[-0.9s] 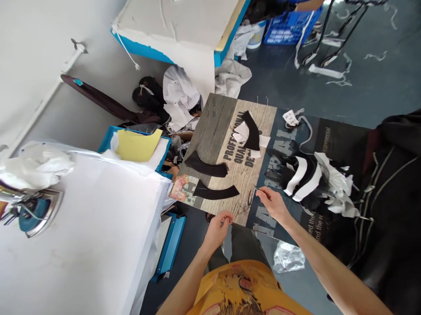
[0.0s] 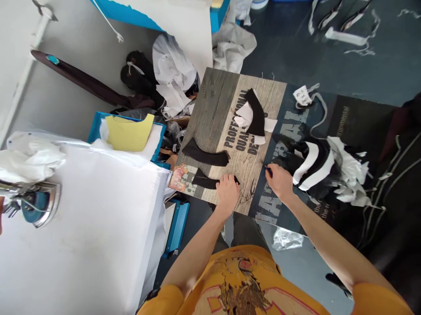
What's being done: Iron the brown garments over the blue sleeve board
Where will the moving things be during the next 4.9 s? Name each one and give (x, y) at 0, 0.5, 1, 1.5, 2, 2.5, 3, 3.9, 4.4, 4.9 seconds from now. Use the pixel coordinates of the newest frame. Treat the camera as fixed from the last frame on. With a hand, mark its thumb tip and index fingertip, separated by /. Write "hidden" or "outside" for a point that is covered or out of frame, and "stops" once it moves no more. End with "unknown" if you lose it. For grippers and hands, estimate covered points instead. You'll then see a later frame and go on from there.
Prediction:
black curved fabric strip: (214, 184) (217, 179) (224, 185) (220, 184) (225, 203) (220, 196) (216, 186) (209, 184) stops
left hand: (235, 182)/(235, 182) (232, 184)/(234, 183) (205, 179)/(201, 173) (207, 185)/(205, 185) (217, 209)/(219, 192) (201, 197)/(200, 199) (196, 183)/(195, 180) (222, 189)/(225, 190) (210, 187)/(211, 188) (120, 217)/(122, 220)
right hand: (268, 170)/(267, 168) (243, 182)/(239, 183) (239, 187)/(237, 189) (230, 191)/(227, 181) (223, 203)/(222, 203) (232, 189)/(231, 189) (228, 187)/(230, 190) stops

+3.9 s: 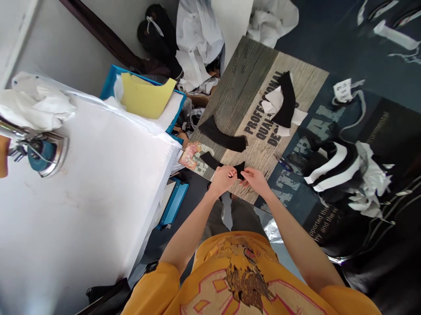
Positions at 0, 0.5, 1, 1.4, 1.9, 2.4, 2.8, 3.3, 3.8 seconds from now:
gray translucent curved strip: hidden hidden (146, 173) (79, 226) outside hidden outside outside hidden
left hand: (234, 174)/(236, 175) (224, 170)/(224, 171) (131, 181)/(132, 184) (92, 234)/(94, 238) outside outside outside outside outside
right hand: (239, 172)/(241, 176) (240, 171)/(241, 175) (241, 171)/(241, 175) (242, 179)/(240, 172) outside unknown

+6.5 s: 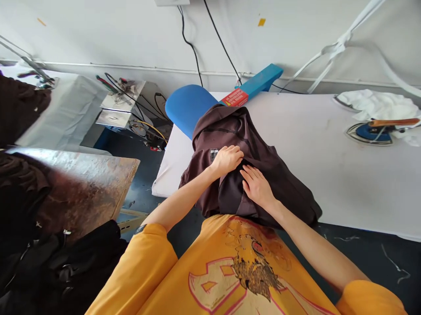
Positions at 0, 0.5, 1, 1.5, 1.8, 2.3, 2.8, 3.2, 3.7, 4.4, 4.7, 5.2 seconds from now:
left hand: (240, 157)/(240, 158) (238, 153)/(242, 155) (239, 155)/(240, 156) (241, 178)/(248, 171) (243, 178)/(250, 167) (251, 174)/(259, 168) (262, 167)/(266, 164) (269, 159)/(266, 161) (261, 174)/(266, 172) (251, 182)/(251, 168) (245, 182)/(243, 166) (241, 171)/(241, 164)
right hand: (244, 180)/(240, 171) (244, 178)/(240, 165) (244, 175)/(240, 167) (249, 172)/(241, 160) (255, 180)/(247, 169) (262, 186)/(261, 173) (262, 186)/(262, 173) (261, 186)/(263, 172) (260, 186)/(266, 169) (260, 185)/(264, 170) (261, 184)/(264, 171) (268, 181)/(264, 172)

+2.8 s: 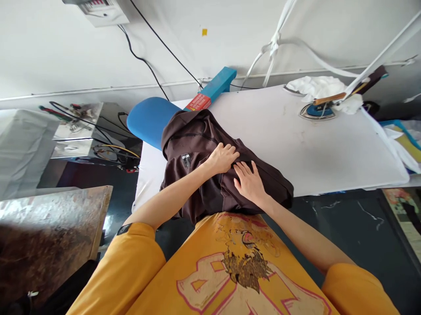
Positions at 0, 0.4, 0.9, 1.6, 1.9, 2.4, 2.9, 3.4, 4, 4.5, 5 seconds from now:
left hand: (232, 160)/(235, 157) (236, 152)/(234, 154) (231, 167)/(236, 164) (226, 178)/(223, 165) (220, 179)/(215, 164) (214, 169)/(212, 162) (209, 172)/(214, 168) (224, 177)/(222, 164) (221, 172)/(219, 160) stops
right hand: (236, 178)/(234, 166) (235, 178)/(234, 165) (235, 178)/(236, 162) (234, 178)/(235, 163) (235, 177)/(235, 164) (240, 172)/(236, 165) (241, 172)/(236, 165) (242, 172)/(236, 165) (241, 173)/(237, 163) (245, 171)/(249, 161) (248, 176)/(247, 166)

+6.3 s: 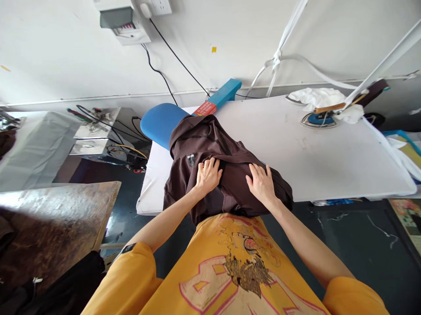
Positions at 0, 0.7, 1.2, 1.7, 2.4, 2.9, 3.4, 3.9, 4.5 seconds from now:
brown garment with small logo: (221, 166) (220, 167) (220, 166) (220, 166) (217, 164) (218, 163) (216, 162) stops
left hand: (221, 170)/(219, 160) (228, 161)/(234, 160) (230, 157)/(230, 159) (226, 154)/(228, 155) (227, 174)/(224, 162) (224, 171)/(220, 160) (218, 176)/(217, 165) stops
right hand: (248, 175)/(249, 165) (242, 175)/(235, 170) (243, 175)/(237, 170) (237, 172)/(233, 165) (237, 174)/(234, 165) (239, 175)/(237, 165) (236, 179)/(234, 167) (240, 178)/(241, 165) (243, 176)/(245, 159)

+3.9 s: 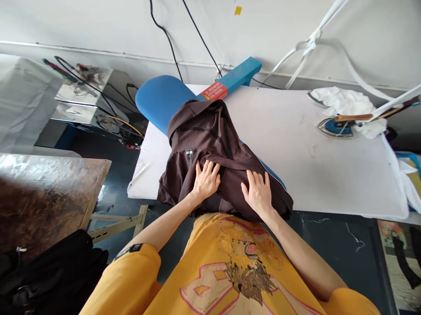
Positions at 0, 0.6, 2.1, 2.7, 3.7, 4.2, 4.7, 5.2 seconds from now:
left hand: (218, 174)/(220, 163) (218, 174)/(220, 163) (209, 175)/(214, 166) (211, 176)/(214, 165) (215, 173)/(221, 160) (217, 176)/(221, 166) (245, 161)/(248, 159) (244, 162)/(247, 157)
right hand: (243, 183)/(247, 170) (247, 183)/(253, 165) (250, 186)/(251, 173) (226, 176)/(222, 163) (226, 184)/(222, 171) (242, 177)/(237, 164) (248, 179)/(245, 166) (247, 150)/(248, 153)

